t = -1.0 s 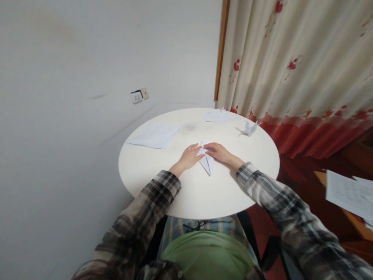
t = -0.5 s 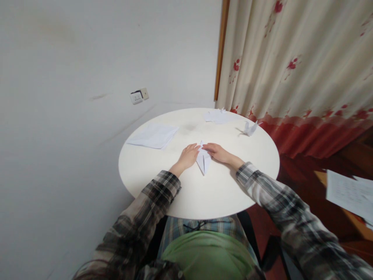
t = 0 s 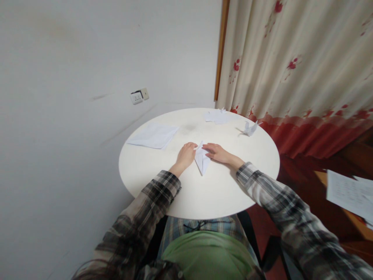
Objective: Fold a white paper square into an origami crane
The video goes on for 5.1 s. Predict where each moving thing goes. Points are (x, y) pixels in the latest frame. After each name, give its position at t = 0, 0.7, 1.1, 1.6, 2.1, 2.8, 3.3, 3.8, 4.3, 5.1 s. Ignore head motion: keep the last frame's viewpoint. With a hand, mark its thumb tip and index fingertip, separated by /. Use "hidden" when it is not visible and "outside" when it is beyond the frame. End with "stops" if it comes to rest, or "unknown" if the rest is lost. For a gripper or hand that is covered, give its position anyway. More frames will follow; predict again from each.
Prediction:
partly folded white origami paper: (202, 158) (203, 158) (201, 155) (201, 152) (198, 148) (201, 151) (201, 151) (202, 150) (202, 151) (204, 153)
left hand: (194, 151)/(198, 147) (206, 157)/(203, 149) (202, 154)/(204, 150) (206, 157)/(205, 152) (199, 153)/(205, 151) (204, 153)/(206, 150) (201, 150)/(202, 151) (198, 151)/(201, 148) (199, 152)/(203, 150) (204, 156)/(206, 154)
right hand: (207, 155)/(202, 148) (206, 152)/(203, 148) (208, 149)/(206, 147) (210, 147)/(207, 146) (212, 145)/(207, 144) (207, 153)/(203, 148) (206, 150)/(205, 150) (208, 150)/(206, 151) stops

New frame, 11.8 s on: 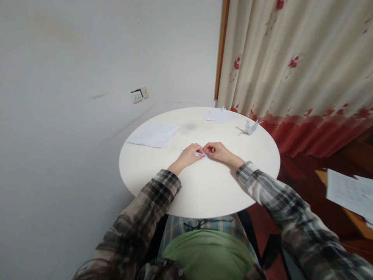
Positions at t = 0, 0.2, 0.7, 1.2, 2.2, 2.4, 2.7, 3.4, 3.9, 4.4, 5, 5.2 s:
partly folded white origami paper: (201, 152) (201, 151) (199, 148) (201, 149) (202, 145) (202, 145) (202, 145) (201, 148) (195, 133) (203, 144) stops
left hand: (204, 155)/(203, 155) (203, 154)/(202, 153) (203, 153)/(204, 148) (203, 156)/(204, 147) (200, 151)/(195, 143) (200, 150)/(192, 143) (199, 151)/(196, 143) (196, 147)/(197, 148) (187, 139)/(191, 137) (204, 147)/(205, 145) stops
right hand: (208, 153)/(204, 152) (208, 151)/(204, 151) (206, 152)/(202, 150) (201, 156)/(200, 144) (204, 152)/(211, 141) (205, 151)/(213, 141) (206, 150)/(212, 142) (210, 142)/(212, 136) (212, 138)/(215, 133) (210, 143)/(213, 143) (209, 147)/(210, 146) (209, 148)/(209, 146)

